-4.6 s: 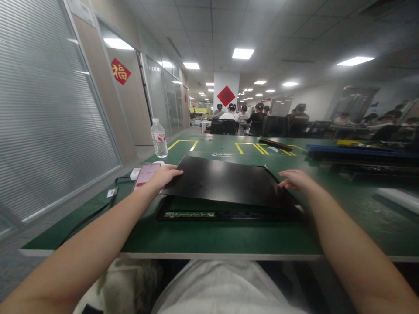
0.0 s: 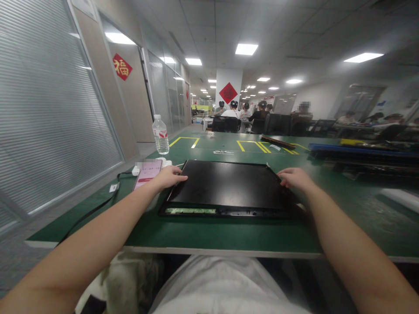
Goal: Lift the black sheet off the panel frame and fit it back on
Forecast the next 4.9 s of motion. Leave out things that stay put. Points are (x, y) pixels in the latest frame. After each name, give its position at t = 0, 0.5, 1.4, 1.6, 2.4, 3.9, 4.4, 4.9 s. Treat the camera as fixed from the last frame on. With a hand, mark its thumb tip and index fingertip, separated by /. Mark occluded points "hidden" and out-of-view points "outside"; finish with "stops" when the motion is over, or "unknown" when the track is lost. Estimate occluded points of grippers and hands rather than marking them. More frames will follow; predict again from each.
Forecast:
left hand: (190, 178)/(182, 181) (189, 180)/(181, 184) (189, 181)/(184, 184) (190, 182)/(185, 182) (180, 205)/(195, 181) (177, 184)/(182, 184) (172, 184)/(182, 187) (173, 185)/(183, 185)

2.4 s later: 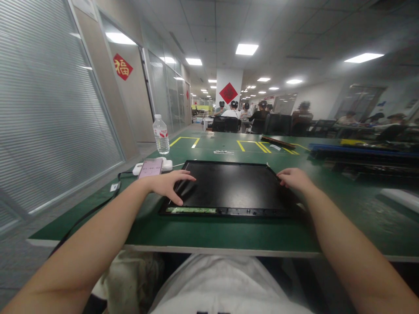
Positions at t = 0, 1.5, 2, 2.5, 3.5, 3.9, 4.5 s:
left hand: (181, 205)/(195, 181) (177, 184)/(182, 184) (173, 184)/(183, 186) (173, 184)/(184, 185) (175, 185)/(184, 185) (180, 182)/(183, 182) (194, 193)/(198, 182)

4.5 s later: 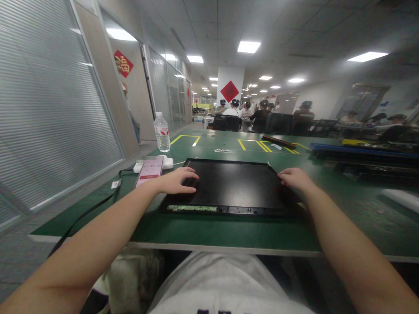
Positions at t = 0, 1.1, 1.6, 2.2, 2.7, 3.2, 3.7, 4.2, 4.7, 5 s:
left hand: (194, 191)/(198, 180) (202, 204)/(212, 193) (197, 184)/(202, 182) (186, 177)/(186, 171) (180, 179)/(187, 172) (186, 175)/(188, 163) (192, 174)/(186, 164) (193, 175)/(190, 166) (191, 173)/(189, 163) (191, 171)/(189, 162)
right hand: (281, 177)/(277, 178) (281, 178)/(278, 179) (281, 177)/(278, 178) (279, 179)/(275, 177) (275, 185)/(271, 178) stops

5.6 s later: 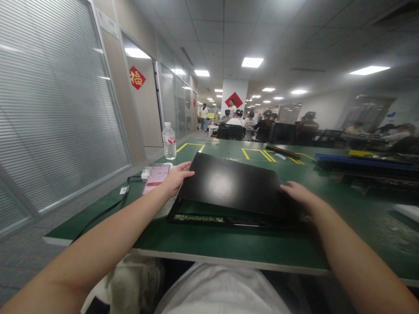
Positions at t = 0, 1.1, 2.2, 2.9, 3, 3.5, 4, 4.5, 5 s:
thin glossy black sheet: (235, 185) (243, 172) hidden (307, 182) (307, 182) (305, 180) stops
left hand: (196, 174)/(195, 163) (188, 167)/(188, 159) (201, 196)/(201, 188) stops
right hand: (280, 185)/(283, 184) (298, 167)/(292, 167) unknown

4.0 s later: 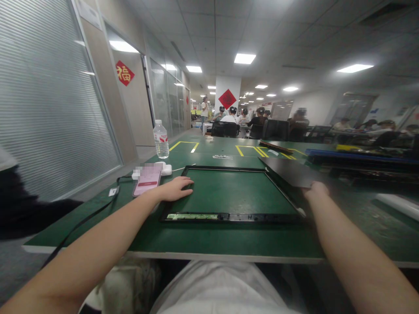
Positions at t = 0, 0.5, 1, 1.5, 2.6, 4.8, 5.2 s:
thin glossy black sheet: (296, 173) (295, 173) (295, 173) hidden (281, 157) (220, 174) (220, 176)
left hand: (193, 191)/(194, 184) (194, 191)/(193, 184) (194, 191)/(194, 184) (193, 191)/(194, 184) (194, 183)/(194, 175) (178, 165)/(178, 158) (182, 168)/(182, 163)

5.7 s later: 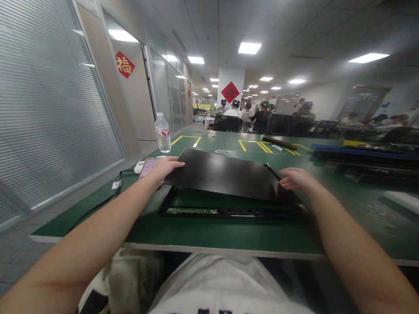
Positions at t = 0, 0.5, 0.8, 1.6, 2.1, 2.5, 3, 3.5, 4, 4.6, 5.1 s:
thin glossy black sheet: (224, 174) (224, 175) (227, 178) (228, 180) (228, 182) (228, 182) (228, 182) (228, 179) (228, 184) stops
left hand: (188, 165)/(186, 162) (189, 167)/(187, 164) (192, 171)/(190, 167) (193, 175)/(190, 172) (190, 175)/(189, 175) (190, 176)/(189, 175) (189, 176)/(189, 174) (190, 168)/(189, 167) (188, 177)/(186, 178) stops

